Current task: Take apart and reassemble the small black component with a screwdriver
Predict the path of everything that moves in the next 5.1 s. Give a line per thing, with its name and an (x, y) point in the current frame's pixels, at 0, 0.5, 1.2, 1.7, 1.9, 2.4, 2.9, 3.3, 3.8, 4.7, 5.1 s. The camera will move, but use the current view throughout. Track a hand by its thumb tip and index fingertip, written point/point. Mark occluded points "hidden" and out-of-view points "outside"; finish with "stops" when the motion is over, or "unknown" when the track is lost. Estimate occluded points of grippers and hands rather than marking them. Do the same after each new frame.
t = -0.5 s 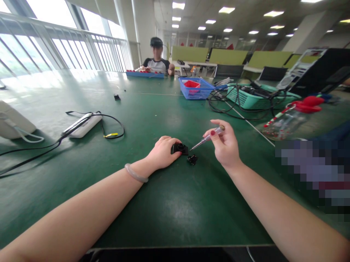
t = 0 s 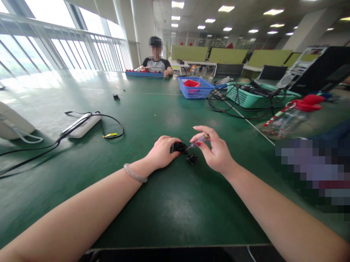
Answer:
clear-handled screwdriver: (198, 142) (194, 148) (193, 144) (198, 140) (196, 140) (212, 132) (205, 146) (203, 140) (206, 139) stops
black component housing: (179, 147) (178, 147) (177, 147) (178, 147) (177, 147) (180, 148) (180, 148) (181, 148) (183, 150) (121, 153) (111, 151)
black rectangular frame cover: hidden hidden hidden hidden hidden (179, 139) (170, 142) hidden hidden hidden hidden
left hand: (179, 153)/(181, 143) (179, 152)/(180, 143) (179, 152)/(181, 143) (179, 152)/(181, 142) (179, 152)/(181, 142) (177, 144)/(182, 131) (168, 145)/(172, 138) (176, 150)/(184, 141) (192, 163)/(194, 151) (116, 165)/(123, 159) (105, 160)/(113, 150)
right hand: (197, 142)/(194, 128) (197, 150)/(188, 141) (190, 145)/(190, 135) (199, 140)/(196, 130) (196, 140)/(194, 134) (222, 123)/(220, 125) (208, 131)/(207, 130) (208, 129)/(209, 130) (213, 127)/(214, 128) (214, 124)/(215, 126) (214, 124)/(214, 125)

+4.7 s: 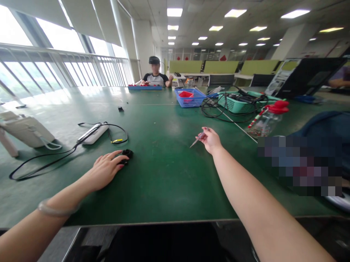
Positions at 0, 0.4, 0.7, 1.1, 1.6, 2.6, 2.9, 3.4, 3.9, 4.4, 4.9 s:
black component housing: (127, 154) (120, 151) (124, 158) (102, 153) (97, 157) stops
left hand: (123, 163)/(128, 159) (115, 158)/(120, 151) (124, 162)/(129, 156) (103, 156)/(105, 149) (89, 152)/(89, 144) (91, 153)/(90, 148) (95, 154)/(89, 149) (88, 151)/(86, 146) unknown

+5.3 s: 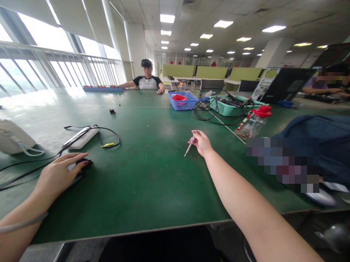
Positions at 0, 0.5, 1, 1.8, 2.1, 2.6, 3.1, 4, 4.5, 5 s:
clear-handled screwdriver: (190, 145) (190, 145) (190, 145) (190, 145) (190, 145) (190, 145) (189, 145) (190, 140) (181, 142) (180, 138)
black component housing: (86, 163) (86, 163) (86, 163) (86, 163) (86, 163) (84, 161) (86, 164) (169, 145) (164, 145) (164, 146)
left hand: (86, 161)/(87, 153) (84, 160)/(86, 152) (82, 159)/(83, 153) (83, 160)/(81, 155) (80, 176)/(72, 161) (83, 164)/(88, 154) (88, 165)/(93, 156) (171, 148)/(173, 142) (166, 148)/(168, 139) (165, 148)/(169, 141)
right hand: (193, 131)/(193, 132) (192, 132)/(193, 132) (192, 131)/(193, 132) (192, 132)/(193, 132) (192, 132)/(193, 132) (192, 132)/(192, 132) (190, 132)/(191, 132) (190, 129)/(192, 135) (191, 126)/(184, 137) (184, 131)/(180, 136)

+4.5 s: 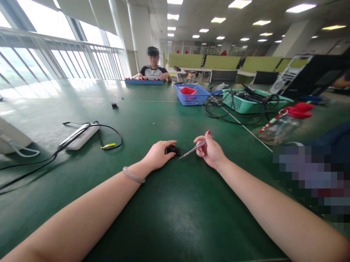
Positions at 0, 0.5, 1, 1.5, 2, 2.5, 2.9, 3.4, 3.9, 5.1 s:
clear-handled screwdriver: (194, 148) (194, 143) (197, 153) (192, 162) (192, 163) (192, 164) (192, 165) (192, 165) (191, 162) (193, 165)
right hand: (208, 129)/(198, 142) (200, 136)/(193, 141) (192, 151)/(192, 157) (184, 164)/(186, 164) (184, 166)/(186, 165) (184, 167)/(186, 166) (184, 168)/(187, 166) (184, 168)/(186, 167) (184, 165)/(185, 163) (185, 166)/(186, 166)

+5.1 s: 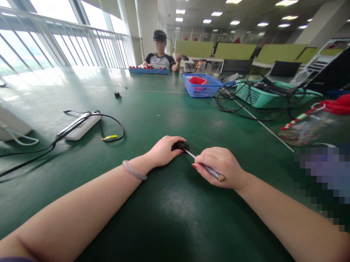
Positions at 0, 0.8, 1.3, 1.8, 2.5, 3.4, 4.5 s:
clear-handled screwdriver: (205, 165) (205, 165) (205, 165) (207, 163) (206, 156) (212, 141) (213, 141)
right hand: (196, 166)/(196, 166) (197, 164)/(197, 166) (197, 165)/(198, 167) (198, 163)/(199, 165) (199, 158)/(199, 158) (209, 137)/(210, 141) (211, 136)/(212, 140)

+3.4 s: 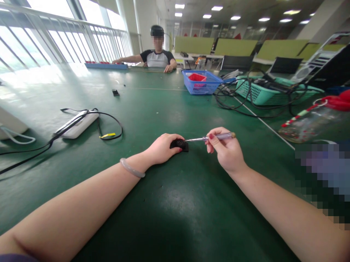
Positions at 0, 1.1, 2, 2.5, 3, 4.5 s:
right hand: (209, 134)/(209, 138) (210, 133)/(212, 138) (205, 142)/(207, 145) (209, 135)/(211, 138) (210, 137)/(212, 138) (206, 134)/(208, 137)

